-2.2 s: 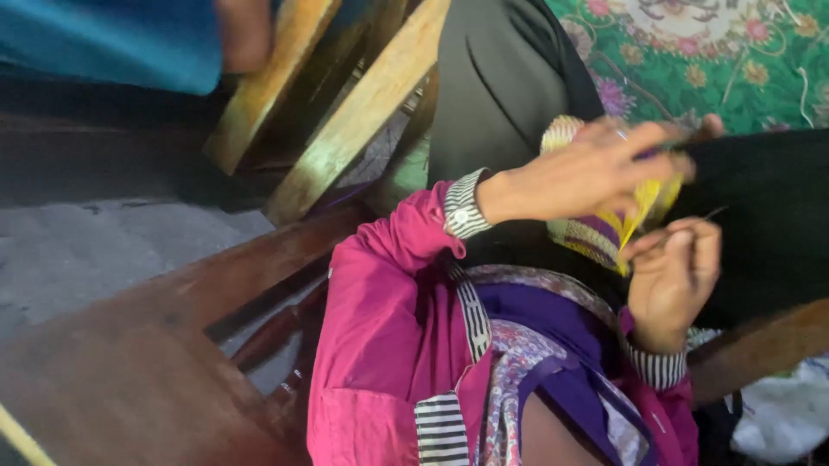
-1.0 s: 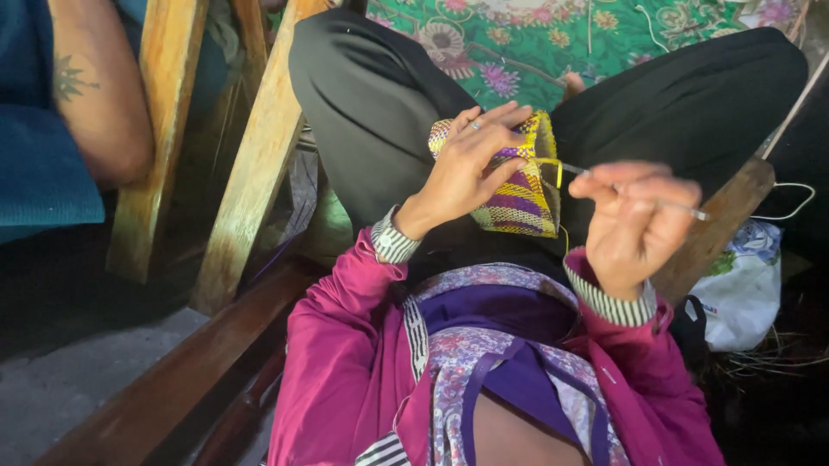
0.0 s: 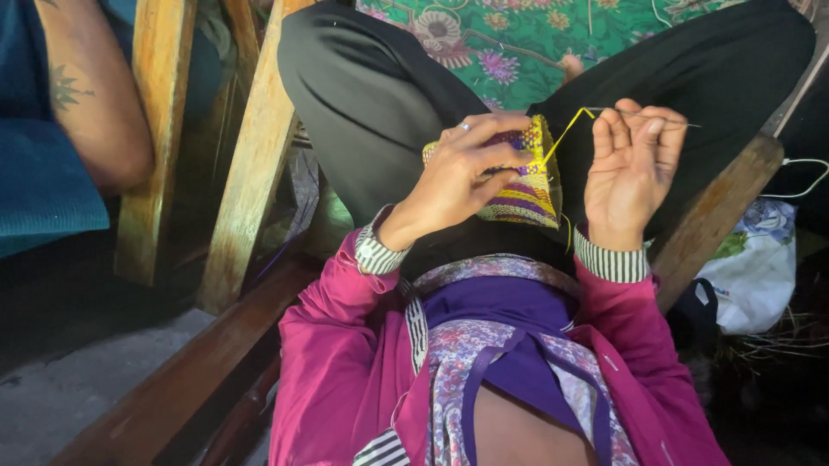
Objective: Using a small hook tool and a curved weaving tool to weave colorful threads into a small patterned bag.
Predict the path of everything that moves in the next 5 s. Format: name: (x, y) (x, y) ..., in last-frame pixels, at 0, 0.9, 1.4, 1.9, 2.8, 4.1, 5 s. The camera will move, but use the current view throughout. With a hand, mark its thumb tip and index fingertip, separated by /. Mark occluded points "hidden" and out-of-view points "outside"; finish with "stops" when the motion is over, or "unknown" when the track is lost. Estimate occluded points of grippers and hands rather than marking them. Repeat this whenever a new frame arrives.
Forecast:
yellow and purple woven bag: (510, 173) (485, 177) (483, 177) (480, 176) (486, 175) (489, 180) (493, 184)
thin metal hook tool: (640, 116) (534, 174) (598, 237) (512, 241) (504, 214) (500, 183) (529, 172)
left hand: (513, 181)/(525, 166) (483, 152)/(494, 135) (479, 148)/(481, 139) (478, 165)/(471, 138) (486, 175)/(481, 139) (481, 167)/(490, 157) (481, 164)/(497, 169)
right hand: (653, 122)/(653, 113) (541, 163)/(526, 163) (564, 209)/(586, 221) (510, 251)/(516, 265) (500, 199)/(498, 191) (490, 187)/(485, 176) (518, 187)/(515, 185)

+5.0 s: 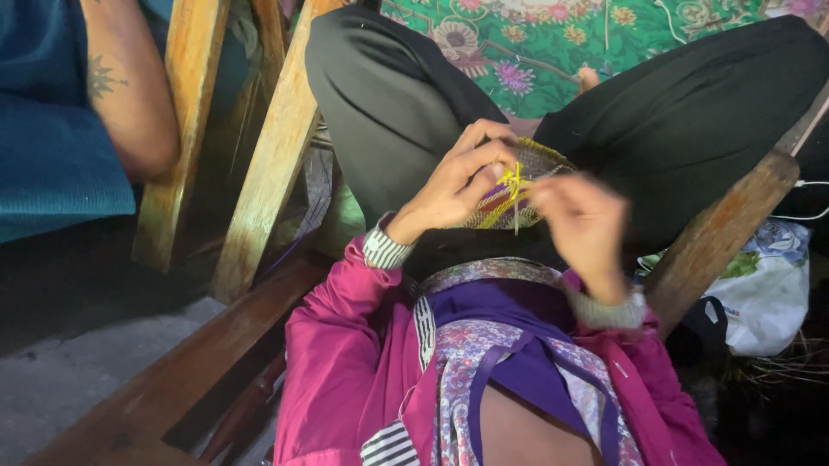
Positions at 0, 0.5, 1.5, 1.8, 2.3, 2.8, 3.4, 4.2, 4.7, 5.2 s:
yellow and purple woven bag: (510, 185) (506, 187) (503, 188) (503, 190) (500, 191) (487, 192) (483, 197) (484, 193) (471, 191) (506, 132)
thin metal hook tool: (547, 176) (525, 159) (520, 157) (514, 178) (504, 164) (505, 129) (493, 169) (521, 130) (498, 164) (545, 139)
left hand: (500, 165)/(516, 172) (498, 163)/(501, 134) (501, 161)/(501, 140) (497, 159)/(504, 146) (506, 168)/(504, 160) (503, 147)/(496, 142) (490, 163)/(486, 159) (478, 160)/(491, 136) (474, 172)/(491, 123) (512, 162)/(513, 108)
right hand: (535, 191)/(532, 188) (521, 181)/(513, 157) (511, 155)/(502, 127) (514, 150)/(507, 137) (500, 137)/(497, 131) (504, 130)/(507, 117) (495, 137)/(486, 124) (530, 118)/(532, 107) (488, 176)/(487, 171) (527, 153)/(531, 146)

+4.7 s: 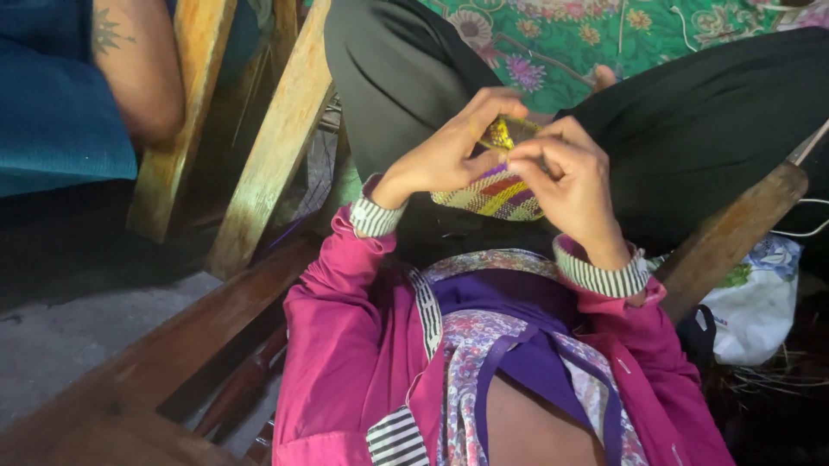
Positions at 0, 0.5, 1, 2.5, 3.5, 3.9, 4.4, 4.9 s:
yellow and purple woven bag: (495, 179) (539, 119) (565, 113) (594, 124) (590, 123) (599, 135) (588, 129) (592, 131)
thin metal hook tool: (525, 153) (576, 130) (592, 131) hidden hidden hidden hidden hidden
left hand: (498, 160)/(523, 110) (542, 150)/(550, 94) (561, 140)/(571, 86) (583, 202)/(588, 196) (573, 195)/(582, 189) (580, 219)/(586, 216) (573, 205)/(581, 196) (579, 205)/(588, 199)
right hand: (513, 165)/(513, 159) (556, 143)/(561, 136) (581, 142)/(588, 138) (607, 215)/(604, 213) (591, 226)/(593, 228) (569, 215)/(558, 218) (598, 218)/(597, 216) (599, 214)/(601, 212)

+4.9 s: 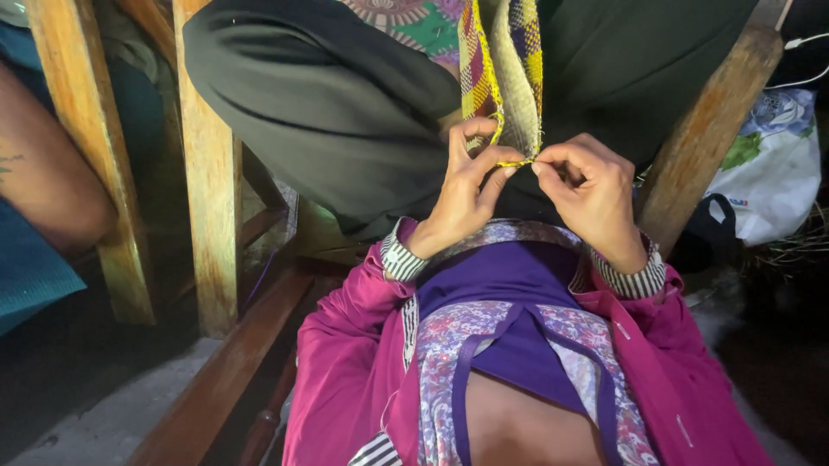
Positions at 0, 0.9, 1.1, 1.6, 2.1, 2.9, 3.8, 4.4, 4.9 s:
yellow and purple woven bag: (501, 75) (504, 75) (498, 75) (501, 111) (496, 109) (490, 96) (496, 90) (517, 107) (519, 112)
left hand: (513, 163)/(520, 155) (513, 161)/(521, 160) (513, 160)/(521, 154) (526, 194)/(523, 184) (521, 183)/(522, 172) (512, 183)/(519, 176) (498, 190)/(491, 183) (511, 195)/(504, 190) (487, 184)/(487, 186)
right hand: (542, 165)/(541, 163) (530, 164)/(529, 165) (529, 158)/(533, 158) (546, 182)/(539, 177) (539, 171)/(531, 175) (528, 175)/(532, 175) (525, 175)/(523, 172) (516, 196)/(528, 187) (529, 195)/(524, 181)

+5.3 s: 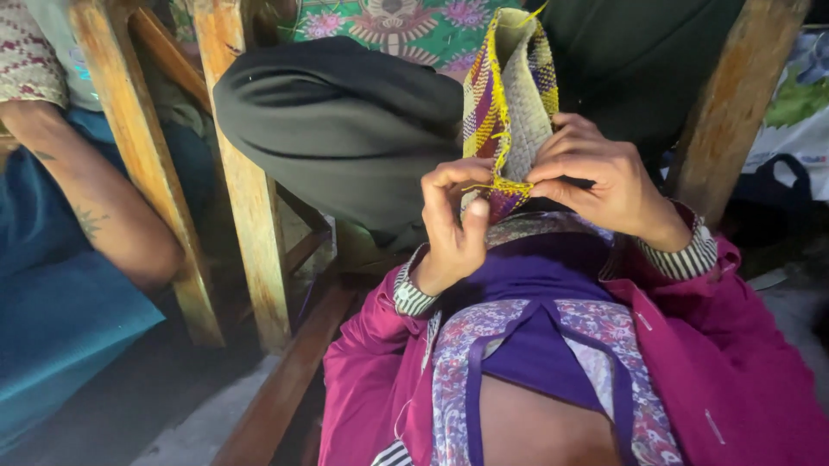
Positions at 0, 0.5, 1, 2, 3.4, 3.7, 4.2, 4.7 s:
yellow and purple woven bag: (510, 106) (539, 108) (545, 100) (502, 148) (390, 159) (450, 190) (516, 224) (501, 233)
left hand: (480, 198)/(473, 177) (533, 209)/(525, 211) (548, 204)/(533, 202) (559, 234)/(570, 225) (430, 179)/(418, 122) (417, 127)/(353, 62) (436, 115)/(443, 83) (422, 126)/(437, 98)
right hand: (531, 185)/(526, 179) (557, 191)/(552, 195) (577, 199)/(567, 198) (600, 202)/(605, 200) (427, 154)/(438, 111) (474, 105)/(454, 70) (508, 108)/(501, 68) (503, 118)/(500, 76)

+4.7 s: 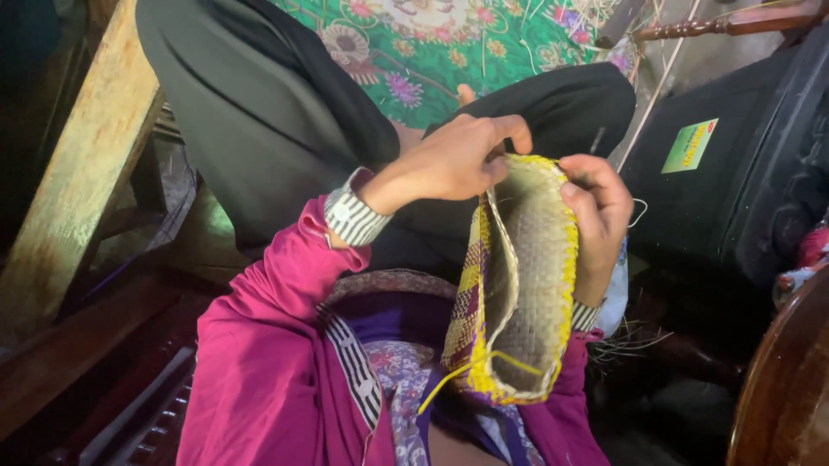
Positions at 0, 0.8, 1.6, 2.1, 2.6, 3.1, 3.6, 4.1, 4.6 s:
yellow and purple woven bag: (513, 278) (495, 223) (348, 151) (323, 262) (449, 222) (364, 282) (451, 217) (490, 227) (541, 229)
thin metal hook tool: (595, 142) (609, 190) hidden hidden hidden hidden hidden hidden hidden
curved blade tool with black handle: hidden hidden hidden hidden hidden hidden (553, 305) (587, 322) hidden
left hand: (498, 163)/(522, 151) (503, 187)/(524, 186) (468, 209)/(454, 187) (356, 202)/(344, 221) (473, 230)/(443, 245) (170, 411)/(176, 407) (491, 309)/(480, 306) (496, 327)/(486, 319) (527, 324)/(531, 320)
right hand: (562, 191)/(560, 163) (540, 222)/(554, 188) (523, 252)/(533, 230) (409, 283)/(403, 264) (386, 296)/(382, 279) (423, 289)/(413, 271) (587, 319)/(608, 287) (615, 371)/(646, 329) (654, 330)/(667, 327)

